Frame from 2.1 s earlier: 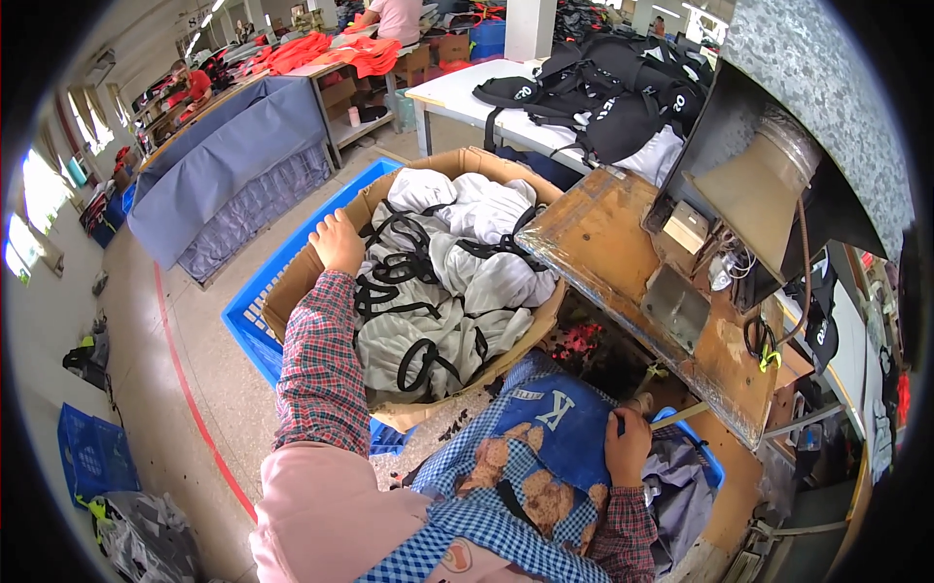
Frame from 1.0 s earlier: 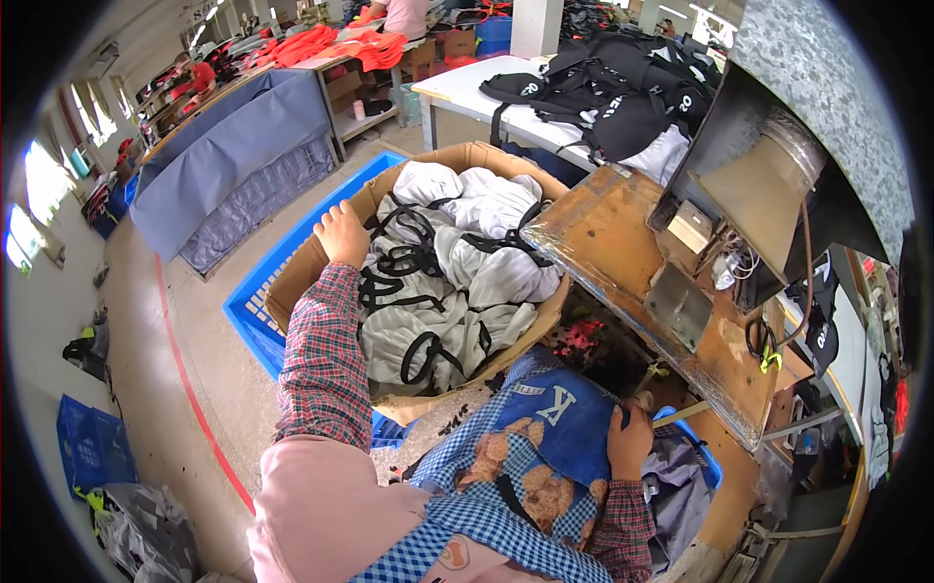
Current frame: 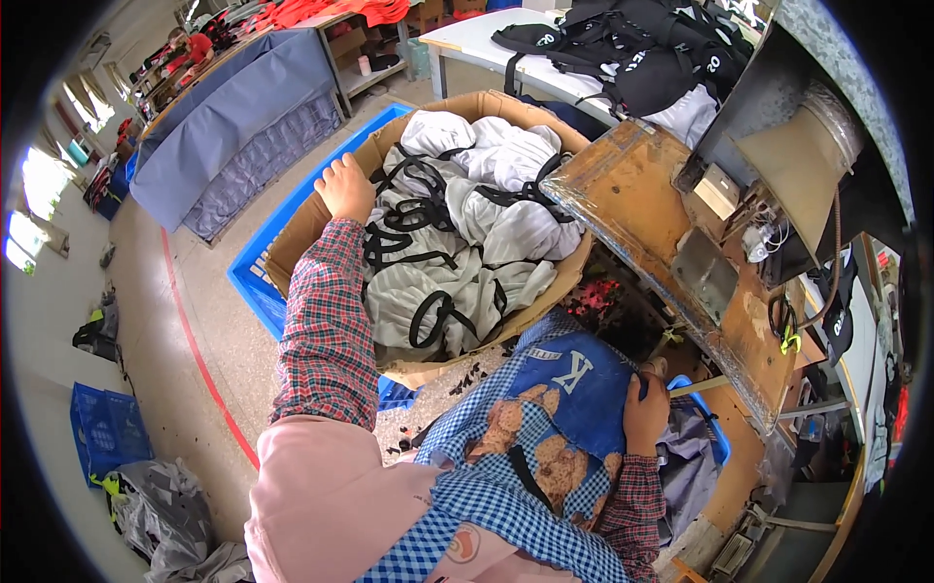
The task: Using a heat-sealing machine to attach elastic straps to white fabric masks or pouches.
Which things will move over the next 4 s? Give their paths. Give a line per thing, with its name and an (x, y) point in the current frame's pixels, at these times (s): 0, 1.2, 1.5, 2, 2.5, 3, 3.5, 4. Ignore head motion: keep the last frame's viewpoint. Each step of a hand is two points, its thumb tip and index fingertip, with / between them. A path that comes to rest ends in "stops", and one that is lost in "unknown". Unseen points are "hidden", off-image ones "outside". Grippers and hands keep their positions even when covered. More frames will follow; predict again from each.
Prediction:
white fabric pouch with black strap: (436, 133) (436, 133) (436, 133) (436, 133) (436, 133) (436, 133) (446, 129) (428, 112)
left hand: (354, 176)/(348, 165) (356, 176)/(348, 162) (355, 178)/(348, 163) (365, 126)/(329, 98) (361, 171)/(342, 160) (359, 174)/(349, 162) (423, 131)/(418, 113) (427, 102)/(415, 92)

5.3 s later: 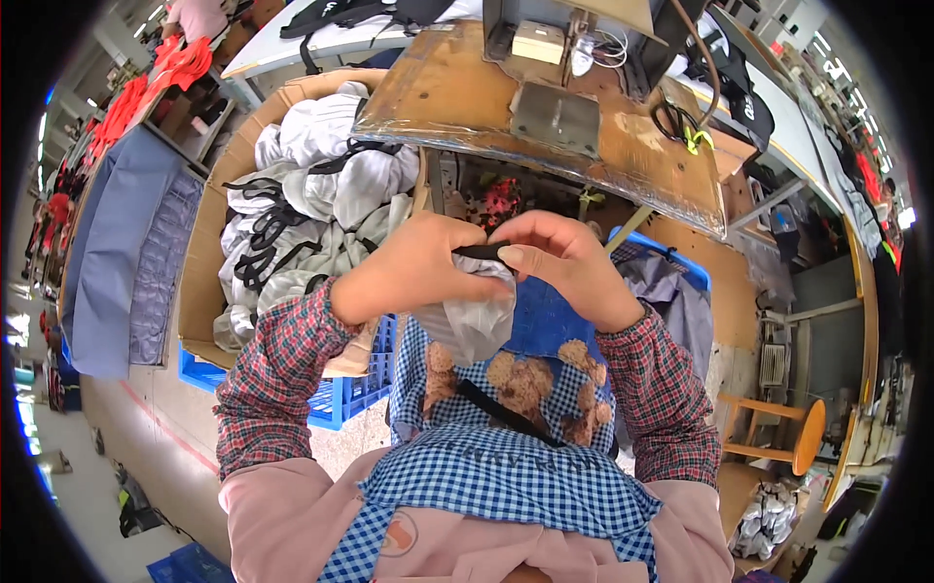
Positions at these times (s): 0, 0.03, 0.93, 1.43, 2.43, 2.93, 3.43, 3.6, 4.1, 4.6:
white fabric pouch with black strap: (470, 312) (472, 312) (501, 280) (508, 166) (513, 109) (511, 107) (511, 108) (508, 108) (501, 172) (512, 229)
left hand: (501, 295)/(473, 267) (502, 296)/(477, 266) (511, 248)/(526, 240) (529, 144)/(529, 149) (537, 91)/(539, 89) (538, 88)/(531, 94) (537, 85)/(543, 90) (534, 86)/(545, 88) (523, 145)/(550, 143) (537, 198)/(543, 165)
right hand: (508, 253)/(496, 242) (513, 255)/(500, 237) (559, 227)/(557, 216) (578, 140)/(579, 139) (584, 88)/(578, 89) (587, 88)/(579, 92) (592, 86)/(582, 91) (590, 85)/(581, 89) (567, 133)/(548, 143) (559, 171)/(544, 184)

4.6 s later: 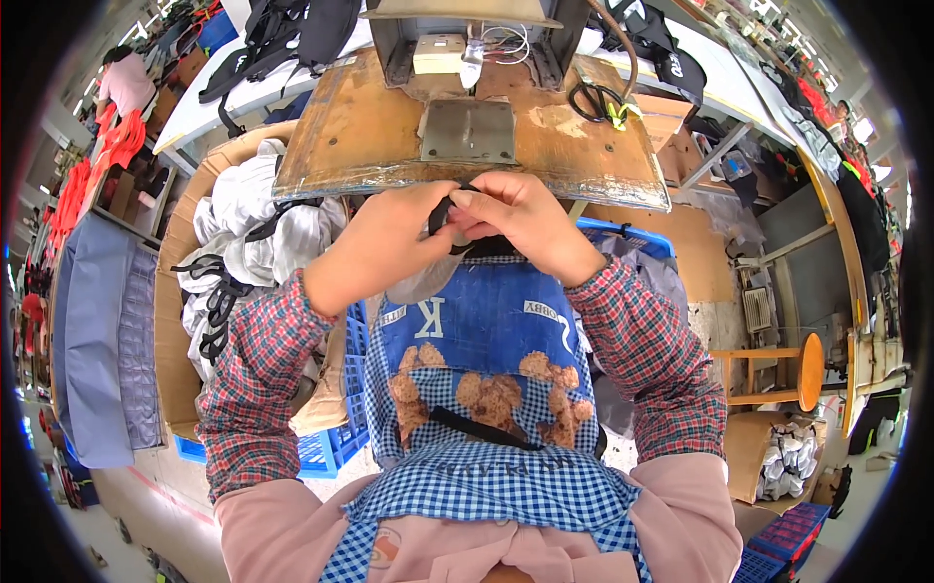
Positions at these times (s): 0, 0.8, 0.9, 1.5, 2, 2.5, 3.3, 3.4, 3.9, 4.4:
white fabric pouch with black strap: (428, 265) (424, 191) (424, 177) (440, 159) (447, 159) (447, 159) (444, 158) (444, 157) (414, 196) (425, 206)
left hand: (448, 226)/(447, 191) (450, 144)/(450, 145) (448, 124)/(447, 124) (454, 98)/(459, 106) (454, 98)/(463, 104) (453, 97)/(465, 104) (453, 97)/(463, 103) (452, 97)/(463, 102) (427, 132)/(444, 133) (439, 151)/(452, 155)
right hand: (464, 193)/(455, 208) (483, 129)/(474, 138) (482, 112)/(473, 123) (486, 93)/(476, 100) (486, 90)/(475, 96) (487, 91)/(477, 95) (487, 89)/(478, 95) (489, 88)/(480, 94) (507, 159)/(498, 171) (473, 191)/(479, 174)

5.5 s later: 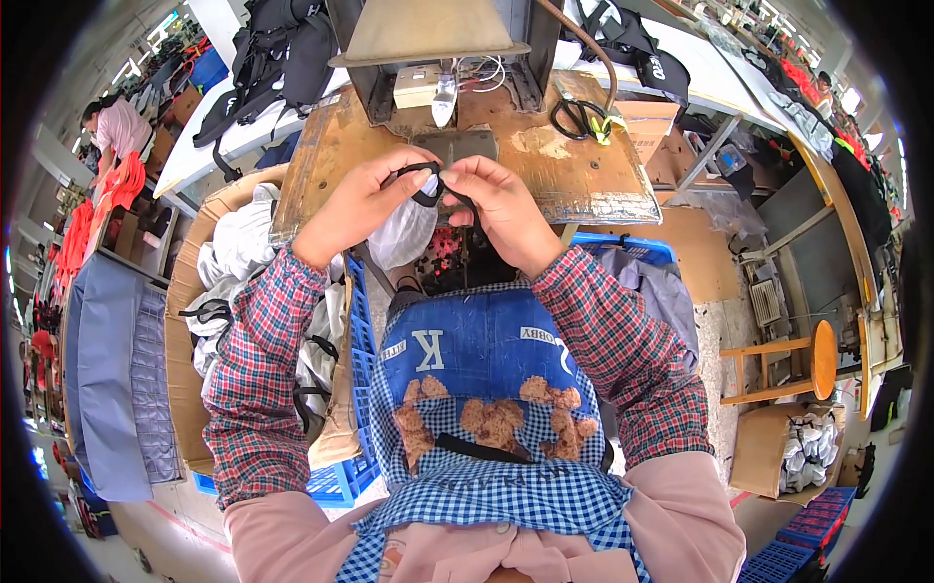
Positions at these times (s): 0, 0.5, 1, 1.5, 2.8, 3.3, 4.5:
white fabric pouch with black strap: (404, 224) (407, 215) (409, 200) (411, 198) (597, 282) (620, 340) hidden
left hand: (424, 177)/(432, 171) (424, 165)/(432, 156) (424, 151)/(432, 148) (427, 148)/(432, 147) (468, 343)/(477, 311) (479, 470)/(475, 457) (250, 295)/(241, 295)
right hand: (450, 175)/(446, 176) (448, 165)/(444, 166) (458, 143)/(448, 150) (452, 139)/(443, 144) (630, 266)/(623, 262) (621, 348)/(630, 335) (532, 303)/(533, 295)

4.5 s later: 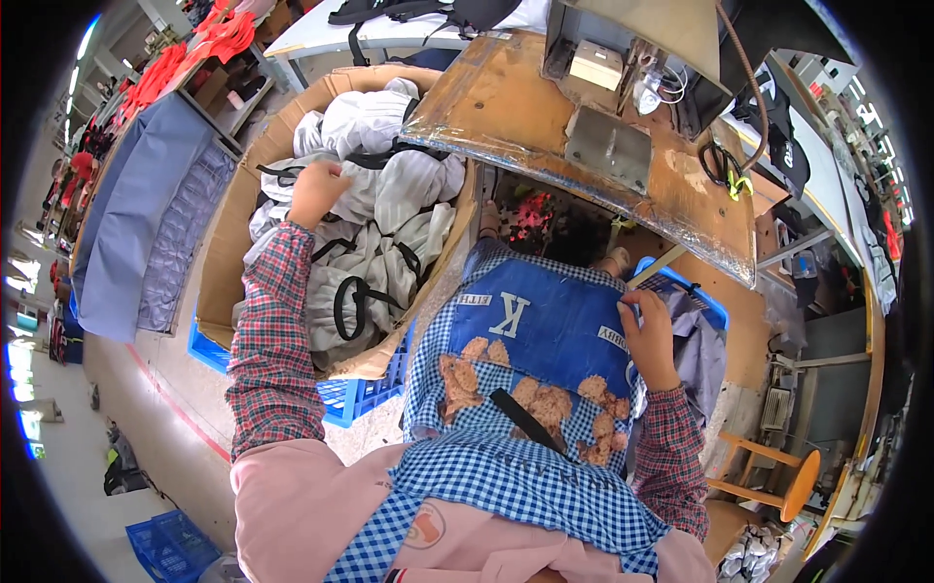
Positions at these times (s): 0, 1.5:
white fabric pouch with black strap: (347, 192) (559, 301)
left hand: (347, 179)/(335, 176) outside
right hand: (626, 308)/(630, 301) (602, 301)/(588, 295)

